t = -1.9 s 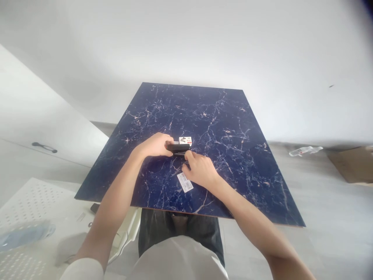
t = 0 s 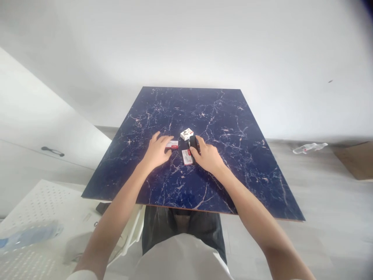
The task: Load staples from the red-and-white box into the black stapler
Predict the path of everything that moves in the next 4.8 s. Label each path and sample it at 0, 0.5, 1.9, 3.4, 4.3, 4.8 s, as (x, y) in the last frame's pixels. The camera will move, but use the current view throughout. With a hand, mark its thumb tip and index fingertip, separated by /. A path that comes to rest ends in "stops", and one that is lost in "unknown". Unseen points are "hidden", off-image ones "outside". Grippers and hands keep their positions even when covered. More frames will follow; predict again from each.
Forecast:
black stapler with orange end: (194, 146) (194, 147) (194, 150) (194, 148) (258, 127) (258, 128)
red-and-white staple box: (173, 145) (177, 150) (187, 156) (186, 153) (250, 135) (250, 136)
small white box with black picture: (186, 134) (186, 134) (186, 134) (186, 141) (251, 128) (250, 129)
left hand: (171, 150)/(174, 141) (178, 158)/(178, 145) (186, 153)/(188, 134) (187, 164)/(196, 144) (248, 148)/(252, 125) (249, 149)/(253, 127)
right hand: (193, 148)/(196, 137) (193, 148)/(196, 137) (192, 148)/(197, 140) (193, 151)/(196, 137) (259, 132)/(261, 127) (259, 132)/(261, 127)

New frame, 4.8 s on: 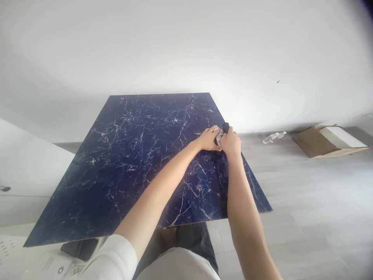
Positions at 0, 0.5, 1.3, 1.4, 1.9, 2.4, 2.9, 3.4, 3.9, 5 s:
left hand: (220, 150)/(221, 129) (222, 146)/(218, 127) (157, 153)/(159, 153) stops
right hand: (226, 134)/(228, 128) (233, 127)/(237, 123) (162, 154)/(155, 152) (163, 154)/(157, 152) (163, 153)/(158, 151) stops

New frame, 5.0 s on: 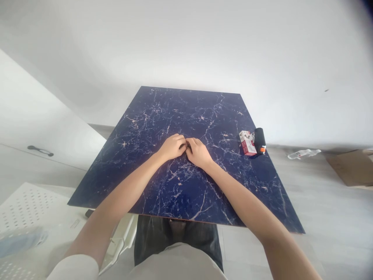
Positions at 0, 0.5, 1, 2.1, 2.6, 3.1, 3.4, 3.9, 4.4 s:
black stapler with orange end: (260, 141) (260, 138) (198, 133) (129, 147) (131, 147) (130, 146) (134, 143) (133, 144) (131, 145)
red-and-white staple box: (249, 150) (248, 151) (188, 147) (117, 157) (115, 156) (111, 156) stops
red-and-white staple box: (251, 145) (251, 146) (189, 141) (123, 151) (121, 150) (122, 152) stops
small white box with black picture: (245, 136) (246, 137) (189, 131) (123, 139) stops
left hand: (185, 144)/(184, 148) (187, 141)/(178, 149) (174, 143)/(165, 153) (123, 154)/(129, 144) (119, 151)/(123, 145) (132, 157)/(132, 147) (129, 154)/(129, 149) stops
right hand: (189, 148)/(184, 142) (253, 141)/(259, 143) (194, 136)/(199, 139) (144, 142)/(139, 142) (145, 144)/(138, 141) (146, 142)/(141, 142) (153, 136)/(146, 136) (156, 137)/(148, 139) (158, 136)/(150, 136)

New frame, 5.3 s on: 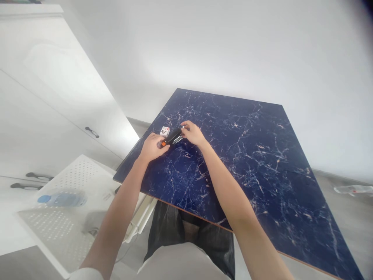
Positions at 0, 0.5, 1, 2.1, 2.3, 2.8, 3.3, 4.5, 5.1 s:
red-and-white staple box: (160, 144) (160, 142) (157, 142) (178, 140) (176, 138) stops
left hand: (168, 146)/(166, 143) (168, 143)/(164, 138) (153, 142)/(158, 136) (178, 147)/(181, 144) (177, 143)/(178, 141) (229, 154)/(234, 147) (222, 163)/(225, 158) stops
right hand: (183, 130)/(181, 126) (184, 132)/(184, 129) (183, 136)/(181, 134) (227, 159)/(222, 156) (229, 160)/(224, 158) (227, 162)/(229, 145) (220, 169)/(221, 152) unknown

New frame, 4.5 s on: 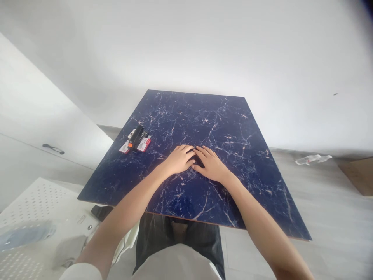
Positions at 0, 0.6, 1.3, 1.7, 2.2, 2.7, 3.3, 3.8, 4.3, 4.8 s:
black stapler with orange end: (137, 137) (137, 137) (140, 132) (179, 152) (184, 161) stops
red-and-white staple box: (125, 147) (125, 147) hidden hidden (176, 153) stops
red-and-white staple box: (144, 144) (144, 144) (146, 144) (174, 166) (179, 174) stops
small white box with black picture: (132, 135) (132, 135) (162, 141) (181, 145) (190, 153) stops
left hand: (193, 160)/(197, 154) (192, 159)/(196, 153) (145, 137)/(140, 135) (180, 157)/(184, 145) (170, 160)/(175, 155) (171, 161)/(173, 159) (173, 160)/(174, 159) (173, 160)/(173, 159) (167, 137)/(169, 136) (167, 137)/(169, 136)

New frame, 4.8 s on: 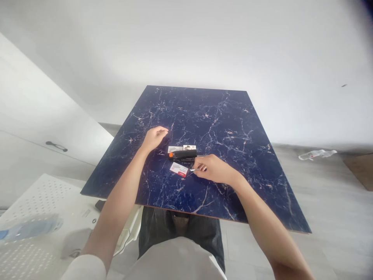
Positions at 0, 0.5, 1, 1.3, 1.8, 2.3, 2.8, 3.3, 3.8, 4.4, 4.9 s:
black stapler with orange end: (183, 156) (183, 156) (183, 156) (183, 156) (183, 156) (182, 156) (179, 155) (179, 155) (197, 148) stops
red-and-white staple box: (175, 149) (175, 149) (175, 149) (175, 149) (175, 149) (175, 149) (175, 149) (175, 149) (181, 148) (188, 156) (188, 153)
red-and-white staple box: (179, 170) (179, 170) (179, 170) (179, 170) (179, 170) (179, 170) (179, 170) (179, 170) (179, 170) (179, 170) (188, 175)
silver strip of staples: (192, 170) (200, 156) (199, 157) (200, 156) (200, 157) hidden hidden hidden hidden hidden hidden
left hand: (166, 132)/(169, 132) (167, 133)/(169, 132) (167, 133)/(169, 132) (167, 133)/(169, 132) (168, 133)/(169, 132) (169, 138)/(172, 135) (168, 163)/(170, 155) (166, 162)/(170, 155) (186, 154)/(190, 150) (187, 164)/(194, 152) (192, 180)/(189, 167)
right hand: (197, 171)/(195, 171) (204, 158)/(202, 155) (204, 158)/(201, 156) (204, 157)/(201, 155) (205, 159)/(201, 155) (207, 163)/(207, 165) (196, 170)/(199, 169) (188, 178)/(190, 173) (196, 154)/(202, 150) stops

